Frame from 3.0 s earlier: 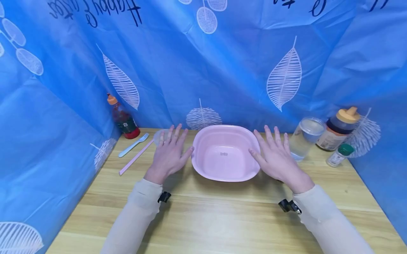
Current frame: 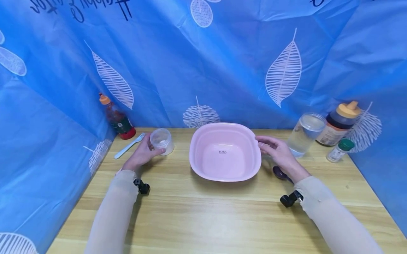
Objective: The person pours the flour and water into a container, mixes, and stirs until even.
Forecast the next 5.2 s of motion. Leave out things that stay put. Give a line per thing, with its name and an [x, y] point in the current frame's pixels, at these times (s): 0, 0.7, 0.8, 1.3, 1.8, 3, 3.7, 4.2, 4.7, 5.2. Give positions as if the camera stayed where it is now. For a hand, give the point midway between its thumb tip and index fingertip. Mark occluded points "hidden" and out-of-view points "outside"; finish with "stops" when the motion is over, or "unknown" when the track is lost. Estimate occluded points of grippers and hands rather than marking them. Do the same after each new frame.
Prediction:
small clear plastic jar of flour: [162, 141] [162, 143] [161, 144] [162, 143] [165, 140] [185, 136] [195, 139] [200, 140] [203, 140] [203, 140]
left hand: [159, 141] [159, 142] [159, 142] [159, 141] [162, 138] [184, 137] [195, 139] [201, 141] [200, 140] [204, 142]

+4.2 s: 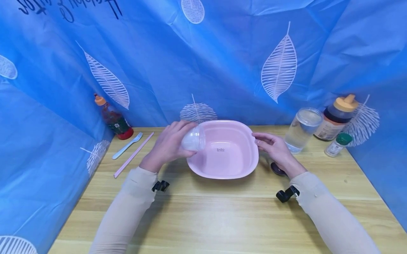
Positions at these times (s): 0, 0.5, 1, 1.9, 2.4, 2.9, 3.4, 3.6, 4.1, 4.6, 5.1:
small clear plastic jar of flour: [193, 139] [196, 139] [197, 139] [199, 139] [202, 140] [206, 143] [210, 145] [210, 145] [210, 144] [208, 143] [211, 146]
left hand: [196, 139] [196, 139] [200, 140] [199, 141] [204, 140] [207, 145] [212, 146] [212, 146] [211, 145] [210, 145] [213, 147]

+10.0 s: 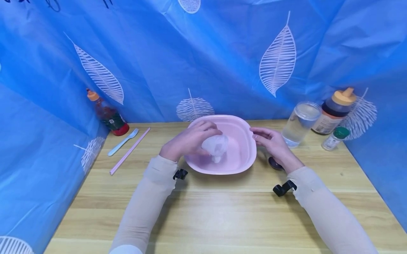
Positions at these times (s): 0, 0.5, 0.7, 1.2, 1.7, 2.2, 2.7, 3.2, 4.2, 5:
small clear plastic jar of flour: [215, 145] [215, 145] [214, 144] [208, 140] [203, 136] [198, 131] [188, 131] [175, 130] [154, 136] [155, 140]
left hand: [216, 145] [217, 146] [215, 146] [208, 141] [203, 137] [196, 130] [187, 130] [175, 127] [153, 132] [152, 137]

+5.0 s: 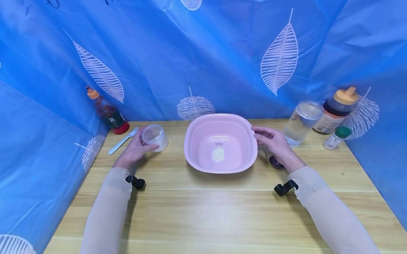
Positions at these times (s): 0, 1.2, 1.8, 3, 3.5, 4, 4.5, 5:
left hand: [152, 136] [152, 136] [151, 138] [147, 155] [162, 153] [178, 142] [184, 135] [188, 137]
right hand: [254, 132] [254, 132] [254, 132] [254, 131] [254, 131] [256, 130] [268, 132] [290, 136]

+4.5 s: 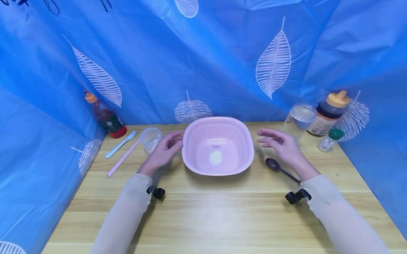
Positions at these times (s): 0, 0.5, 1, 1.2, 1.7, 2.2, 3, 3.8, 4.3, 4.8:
right hand: [264, 134] [285, 138] [304, 139] [310, 135] [309, 123] [300, 120] [298, 117] [296, 118] [296, 120] [292, 119]

